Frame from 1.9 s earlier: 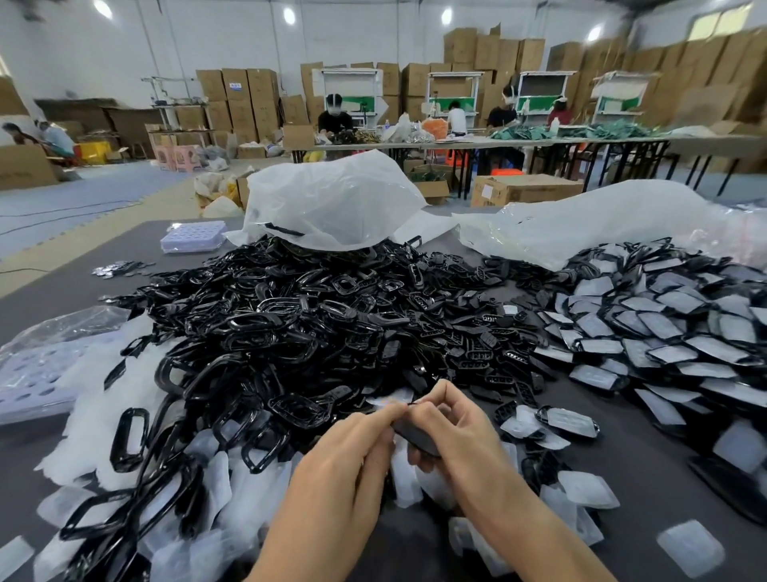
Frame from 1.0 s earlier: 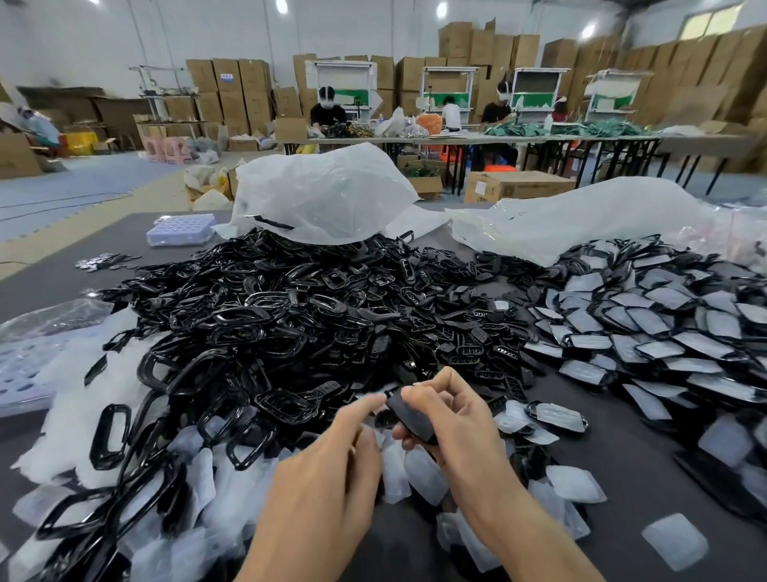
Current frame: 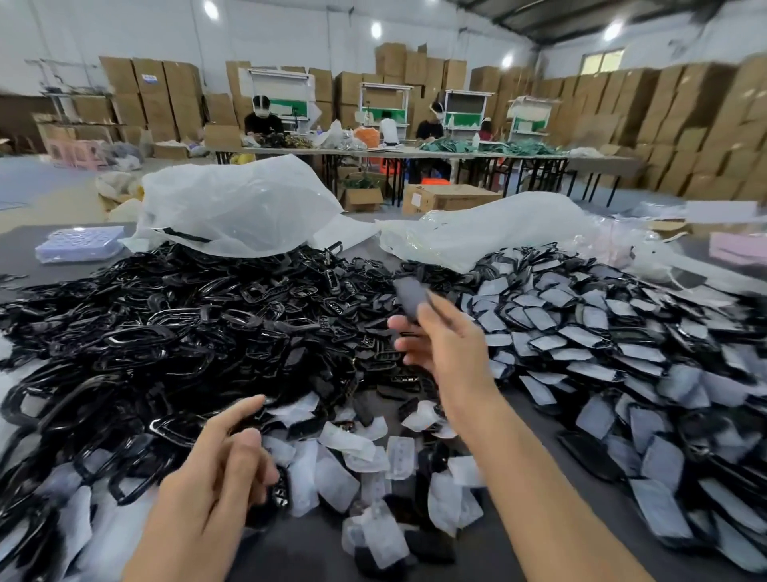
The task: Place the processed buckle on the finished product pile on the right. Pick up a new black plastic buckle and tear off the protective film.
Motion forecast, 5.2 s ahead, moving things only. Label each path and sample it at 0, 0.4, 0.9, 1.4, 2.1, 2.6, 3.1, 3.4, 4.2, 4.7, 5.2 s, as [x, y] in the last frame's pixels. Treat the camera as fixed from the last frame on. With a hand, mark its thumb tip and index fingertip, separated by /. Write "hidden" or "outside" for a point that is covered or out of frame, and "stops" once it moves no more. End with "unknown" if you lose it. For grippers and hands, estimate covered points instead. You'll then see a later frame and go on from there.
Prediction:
black plastic buckle frame: hidden hidden hidden hidden hidden [265, 364] [310, 385] [307, 390] [251, 423] [265, 416] [374, 374]
small black plastic insert: hidden hidden hidden hidden hidden hidden [245, 407] [246, 405] [248, 424] [265, 418] hidden
left hand: [254, 435]/[271, 402] [291, 465]/[317, 425] [280, 437]/[263, 433] [264, 433]/[260, 448] [259, 429]/[271, 425] [250, 427]/[260, 417] [218, 407]/[234, 396] [224, 414]/[239, 398] [251, 425]/[240, 403] [257, 428]/[267, 417] [317, 495]/[322, 462]
right hand: [421, 306]/[416, 286] [498, 320]/[516, 296] [317, 406]/[319, 376] [317, 411]/[311, 401] [251, 334]/[259, 312] [273, 366]/[275, 375] [325, 387]/[318, 377] [325, 389]/[315, 372] [283, 414]/[262, 400] [276, 409]/[260, 397] [377, 350]/[351, 352]

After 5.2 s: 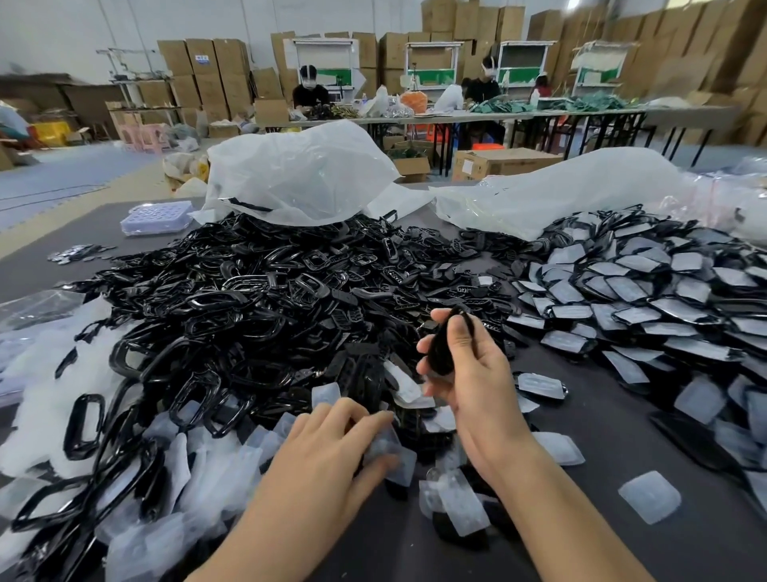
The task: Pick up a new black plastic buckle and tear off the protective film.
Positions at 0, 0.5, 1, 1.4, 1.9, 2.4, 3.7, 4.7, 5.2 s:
black plastic buckle frame: [448, 342] [418, 357] [382, 381] [400, 366] [373, 371] [356, 381] [364, 388] [364, 395] [353, 385]
translucent film cover: hidden [381, 433] [344, 394] [330, 384] [361, 406] [334, 391] [360, 390] [359, 395] [349, 385]
left hand: [393, 458]/[394, 427] [370, 424]/[378, 427] [337, 398]/[347, 390] [313, 381]/[331, 368] [344, 396]/[352, 392] [330, 387]/[319, 384] [335, 395]/[353, 384] [330, 400]/[348, 384] [324, 389]/[337, 384]
right hand: [451, 316]/[424, 318] [415, 333]/[387, 340] [378, 348]/[346, 359] [397, 342]/[368, 341] [359, 375]/[358, 357] [350, 376]/[342, 364] [352, 383]/[346, 374] [351, 392]/[336, 378] [364, 371]/[343, 365]

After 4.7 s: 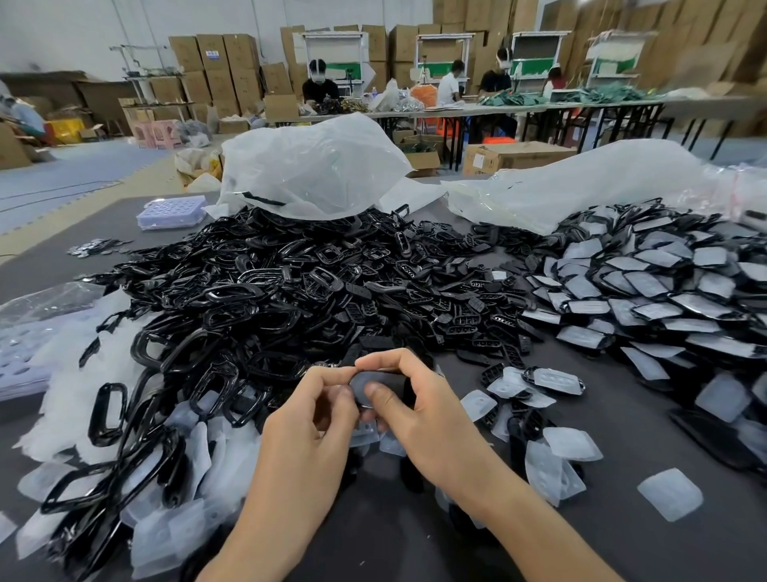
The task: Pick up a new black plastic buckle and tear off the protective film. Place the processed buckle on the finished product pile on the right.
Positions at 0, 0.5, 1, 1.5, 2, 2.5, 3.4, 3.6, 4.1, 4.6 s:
black plastic buckle frame: [381, 388] [370, 377] [385, 392] [404, 396] [414, 379] [375, 388] hidden hidden hidden hidden
translucent film cover: [376, 388] [367, 377] [382, 394] [404, 396] [414, 379] [373, 388] hidden hidden hidden hidden
left hand: [347, 392]/[366, 377] [342, 381]/[355, 376] [357, 389]/[377, 371] [370, 403]/[390, 374] [397, 437]/[430, 398] [351, 383]/[366, 378] [414, 443]/[425, 406] [378, 439]/[369, 402] [364, 410]/[361, 396] [326, 377]/[336, 354]
right hand: [368, 384]/[354, 370] [381, 364]/[360, 358] [365, 377]/[360, 371] [385, 369]/[402, 382] [397, 354]/[421, 365] [366, 375]/[358, 373] [564, 273]/[582, 252] [406, 341]/[411, 305] [394, 374]/[391, 358] [437, 346]/[434, 329]

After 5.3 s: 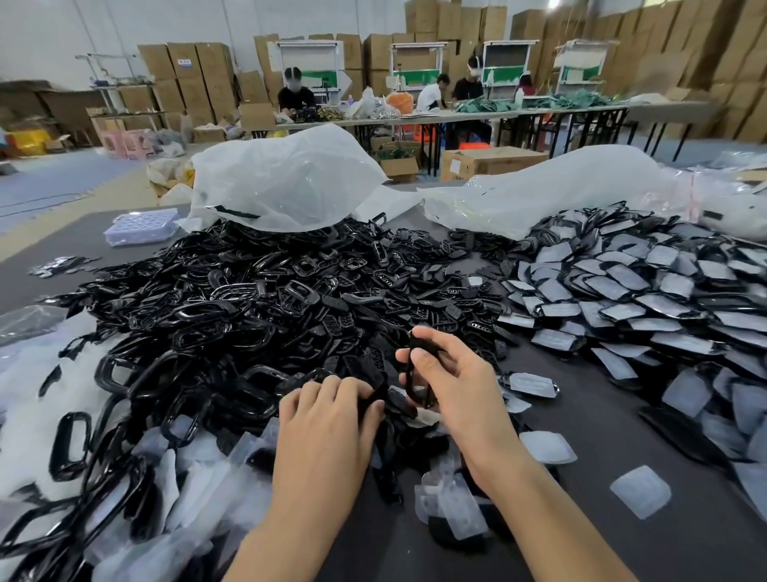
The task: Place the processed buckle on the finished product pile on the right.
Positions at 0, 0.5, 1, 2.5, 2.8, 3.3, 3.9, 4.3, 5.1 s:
black plastic buckle frame: [421, 371] [407, 372] [394, 373] [362, 392] [404, 351] [401, 351] [381, 357] [390, 356] [369, 385]
small black plastic insert: hidden [367, 376] [369, 377] [360, 394] hidden hidden hidden hidden hidden
left hand: [378, 406]/[368, 405] [356, 385]/[366, 365] [353, 381]/[368, 374] [346, 384]/[357, 374] [341, 415]/[337, 394] [329, 392]/[341, 389] [354, 399]/[356, 369] [333, 391]/[363, 373] [332, 381]/[334, 381]
right hand: [416, 351]/[410, 329] [407, 342]/[406, 345] [402, 360]/[403, 368] [362, 385]/[361, 383] [410, 351]/[411, 343] [406, 354]/[407, 344] [382, 363]/[380, 355] [396, 361]/[398, 352] [349, 387]/[358, 378]

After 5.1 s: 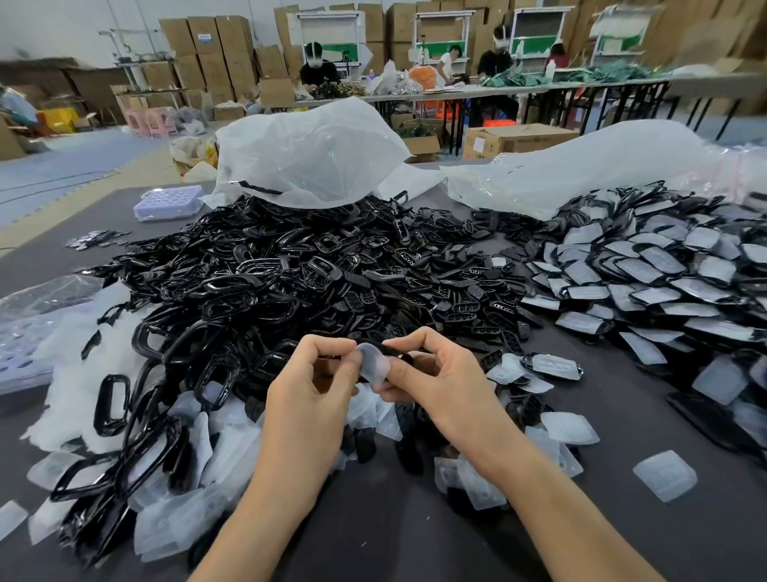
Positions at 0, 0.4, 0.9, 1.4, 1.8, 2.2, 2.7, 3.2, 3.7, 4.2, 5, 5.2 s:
black plastic buckle frame: [393, 358] [377, 355] [392, 360] [400, 364] [396, 368] [381, 353] [405, 369] [425, 371] [426, 356] [389, 366] [383, 367] [381, 356]
translucent film cover: [372, 364] [373, 355] [388, 360] [399, 364] [393, 368] [379, 353] [402, 371] [425, 371] [426, 356] [387, 366] [380, 367] [379, 356]
left hand: [356, 353]/[359, 352] [357, 350]/[356, 344] [376, 359]/[383, 343] [364, 362]/[395, 344] [363, 370]/[387, 359] [355, 355]/[370, 347] [377, 369]/[397, 349] [397, 387]/[403, 357] [408, 406]/[436, 387] [371, 365]/[385, 370] [354, 356]/[367, 358] [350, 355]/[364, 356]
right hand: [373, 359]/[382, 351] [379, 343]/[372, 335] [387, 344]/[381, 340] [383, 356]/[380, 344] [379, 365]/[374, 350] [398, 343]/[382, 333] [387, 354]/[383, 355] [407, 346]/[426, 355] [414, 335]/[436, 349] [378, 364]/[372, 351] [385, 366]/[368, 341] [391, 352]/[370, 346]

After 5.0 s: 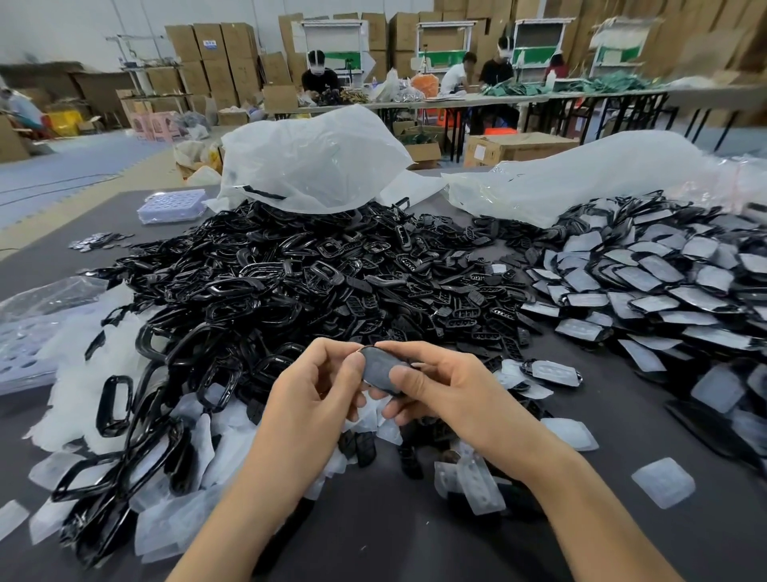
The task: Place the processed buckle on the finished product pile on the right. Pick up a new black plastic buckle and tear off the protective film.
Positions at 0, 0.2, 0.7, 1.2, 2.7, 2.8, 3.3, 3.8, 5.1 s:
bunch of translucent film covers: hidden hidden hidden hidden hidden hidden hidden [371, 382] [351, 375]
black plastic buckle frame: hidden hidden hidden hidden hidden hidden hidden [405, 381] [392, 355]
left hand: [357, 358]/[371, 361] [354, 358]/[367, 359] [360, 357]/[373, 350] [358, 359]/[375, 354] [352, 366]/[381, 361] [345, 364]/[372, 340] [419, 404]/[435, 379] [336, 437]/[344, 383] [362, 353]/[362, 364]
right hand: [388, 369]/[372, 344] [394, 355]/[374, 349] [396, 346]/[370, 339] [398, 345]/[386, 345] [389, 371]/[383, 365] [401, 369]/[398, 365] [597, 298]/[642, 266] [392, 384]/[391, 344] [388, 348]/[381, 359]

